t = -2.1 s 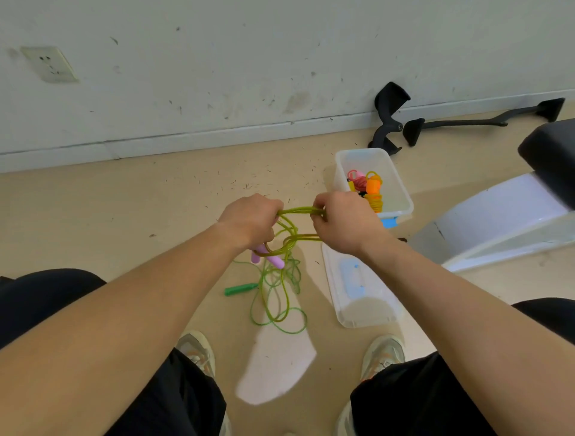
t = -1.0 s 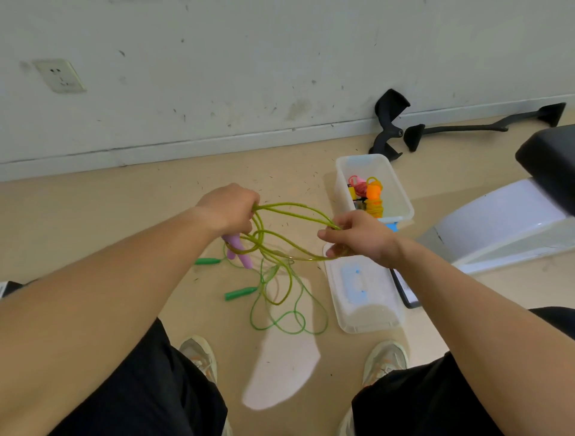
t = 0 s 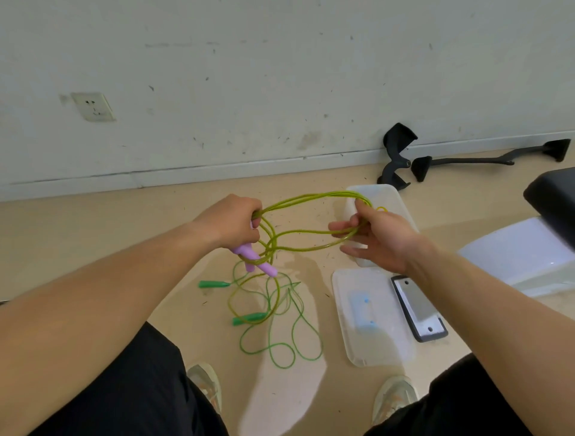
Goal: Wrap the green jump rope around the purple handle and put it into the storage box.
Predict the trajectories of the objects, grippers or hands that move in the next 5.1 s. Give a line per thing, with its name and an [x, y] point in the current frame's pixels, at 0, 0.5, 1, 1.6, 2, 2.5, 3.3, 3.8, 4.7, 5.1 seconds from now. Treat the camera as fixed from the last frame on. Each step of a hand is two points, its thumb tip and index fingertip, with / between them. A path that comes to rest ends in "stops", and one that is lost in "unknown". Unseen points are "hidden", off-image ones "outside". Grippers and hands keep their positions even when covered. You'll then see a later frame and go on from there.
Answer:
green jump rope with purple handles: [270, 246] [277, 247] [281, 251] [281, 251] [284, 256] [284, 258] [290, 262] [276, 264] [301, 267] [261, 255]
left hand: [251, 231]/[252, 227] [251, 228]/[253, 228] [278, 240]/[261, 231] [268, 246]/[268, 224] [274, 247]/[278, 227] [269, 250]/[281, 238] [277, 249]/[285, 233] [248, 253]/[257, 242] [288, 258]/[293, 245] [243, 248]/[246, 235]
right hand: [354, 203]/[356, 224] [340, 221]/[355, 237] [341, 235]/[347, 220] [352, 236]/[347, 233] [322, 241]/[341, 224] [291, 246]/[302, 248] [298, 261]/[300, 264] [313, 257]/[305, 265] [311, 262]/[319, 274] [316, 259]/[335, 279]

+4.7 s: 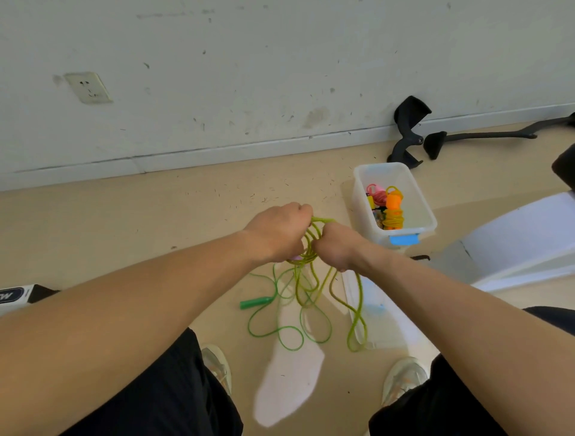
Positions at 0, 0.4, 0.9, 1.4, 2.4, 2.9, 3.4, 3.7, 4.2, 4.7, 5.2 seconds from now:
green jump rope with purple handles: [307, 250] [266, 238] [278, 240] [298, 236] [289, 223] [267, 214] [282, 226] [285, 221] [291, 213] [262, 212] [245, 198]
left hand: [293, 241]/[299, 226] [246, 231]/[249, 217] [263, 225]/[268, 214] [284, 217]/[293, 202] [289, 206]/[293, 193] [257, 195]/[259, 184] [274, 205]/[278, 190] [280, 205]/[284, 189] [286, 204]/[288, 182] [247, 200]/[245, 181] [232, 195]/[229, 175]
right hand: [318, 244]/[327, 256] [323, 241]/[344, 262] [361, 267]/[367, 269] [316, 217]/[345, 210] [310, 222]/[303, 221] [320, 234]/[303, 228] [312, 221]/[304, 209] [299, 214]/[301, 219] [289, 219]/[295, 213] [301, 219]/[324, 244] [375, 306]/[396, 320]

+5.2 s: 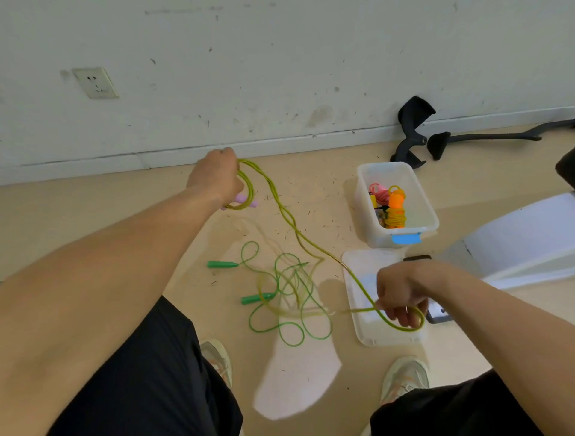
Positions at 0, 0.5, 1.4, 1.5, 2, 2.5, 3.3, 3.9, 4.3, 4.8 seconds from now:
green jump rope with purple handles: [249, 193] [315, 240] [317, 217] [319, 218] [324, 213] [316, 214] [298, 242] [305, 210] [312, 202] [313, 211]
left hand: [236, 190]/[234, 170] [306, 223]/[324, 206] [317, 201]/[314, 181] [318, 204]/[314, 184] [323, 179]/[308, 183] [309, 182]/[301, 192] [310, 206]/[292, 210] [289, 168]/[281, 182] [302, 177]/[288, 187] [309, 178]/[293, 184]
right hand: [376, 302]/[397, 317] [320, 219]/[308, 203] [315, 236]/[313, 222] [315, 242]/[315, 222] [309, 229]/[323, 218] [301, 232]/[316, 218] [339, 178]/[342, 205] [331, 229]/[321, 229] [307, 220]/[311, 226] [312, 207]/[325, 221]

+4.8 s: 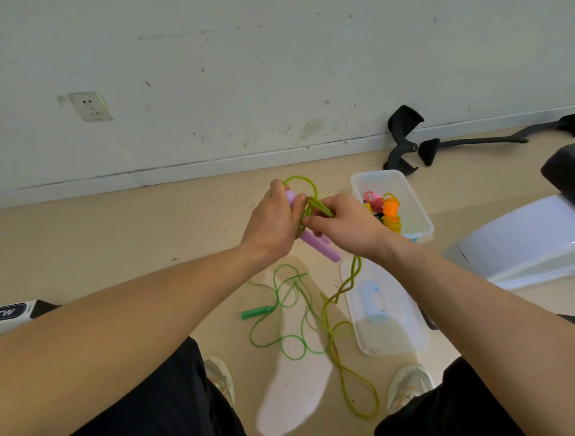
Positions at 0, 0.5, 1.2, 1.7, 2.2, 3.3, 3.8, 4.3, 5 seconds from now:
green jump rope with purple handles: [308, 225] [306, 245] [315, 255] [318, 256] [306, 254] [303, 261] [301, 246] [308, 248] [299, 191]
left hand: [302, 192]/[287, 199] [304, 214]/[292, 223] [312, 217]/[303, 228] [319, 222]/[306, 225] [301, 216]/[312, 220] [300, 223]/[298, 238] [304, 211]/[294, 226] [307, 213]/[299, 225] [271, 168]/[277, 181]
right hand: [307, 220]/[320, 235] [336, 188]/[363, 205] [352, 177]/[376, 201] [351, 187]/[359, 210] [351, 220]/[338, 227] [300, 254]/[315, 230] [309, 228]/[318, 228] [324, 202]/[330, 219] [305, 216]/[303, 237]

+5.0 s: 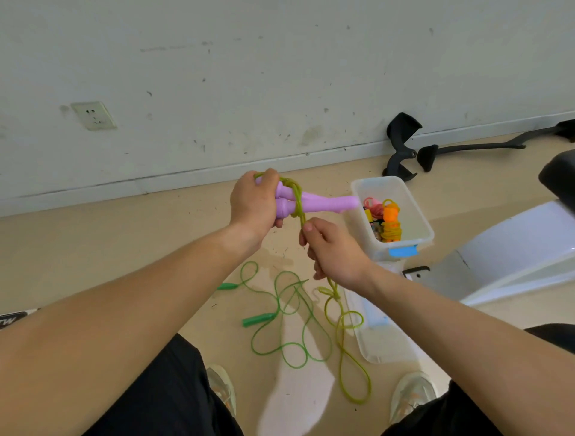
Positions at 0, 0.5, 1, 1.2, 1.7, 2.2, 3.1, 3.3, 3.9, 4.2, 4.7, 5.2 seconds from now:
green jump rope with purple handles: [299, 200] [299, 220] [319, 245] [319, 252] [320, 258] [318, 228] [303, 224] [316, 243] [317, 207] [300, 199] [315, 229] [320, 229]
left hand: [272, 177]/[277, 190] [292, 186]/[287, 200] [304, 204]/[309, 214] [307, 220]/[324, 220] [315, 267]/[319, 239] [312, 233]/[312, 210] [306, 233]/[301, 210] [304, 250]/[312, 228] [307, 214]/[308, 191] [295, 204]/[286, 183] [309, 233]/[308, 211] [307, 238]/[313, 210]
right hand: [305, 224]/[303, 245] [306, 224]/[327, 230] [315, 235]/[345, 242] [315, 247]/[342, 250] [310, 253]/[336, 256] [321, 205]/[328, 225] [310, 224]/[324, 239] [318, 229]/[325, 230] [329, 214]/[333, 243] [312, 229]/[328, 249] [317, 220]/[337, 223] [333, 199]/[339, 234]

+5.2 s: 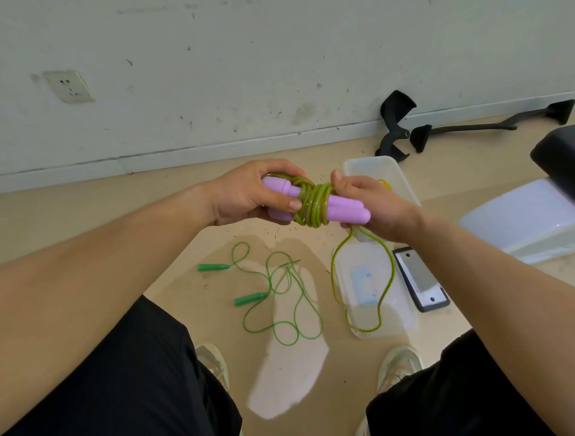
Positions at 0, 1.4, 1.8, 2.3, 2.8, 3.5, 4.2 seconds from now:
green jump rope with purple handles: [313, 204] [305, 196] [307, 178] [299, 202] [319, 208] [317, 175] [325, 160]
left hand: [300, 213]/[306, 184] [285, 205]/[294, 178] [295, 184]/[290, 163] [295, 206]/[295, 185] [295, 212]/[305, 187] [296, 181]/[299, 161] [310, 165]/[301, 153]
right hand: [327, 172]/[333, 209] [325, 175]/[330, 196] [304, 218]/[319, 218] [300, 212]/[312, 207] [333, 183]/[341, 191] [351, 160]/[358, 160] [359, 152]/[361, 159]

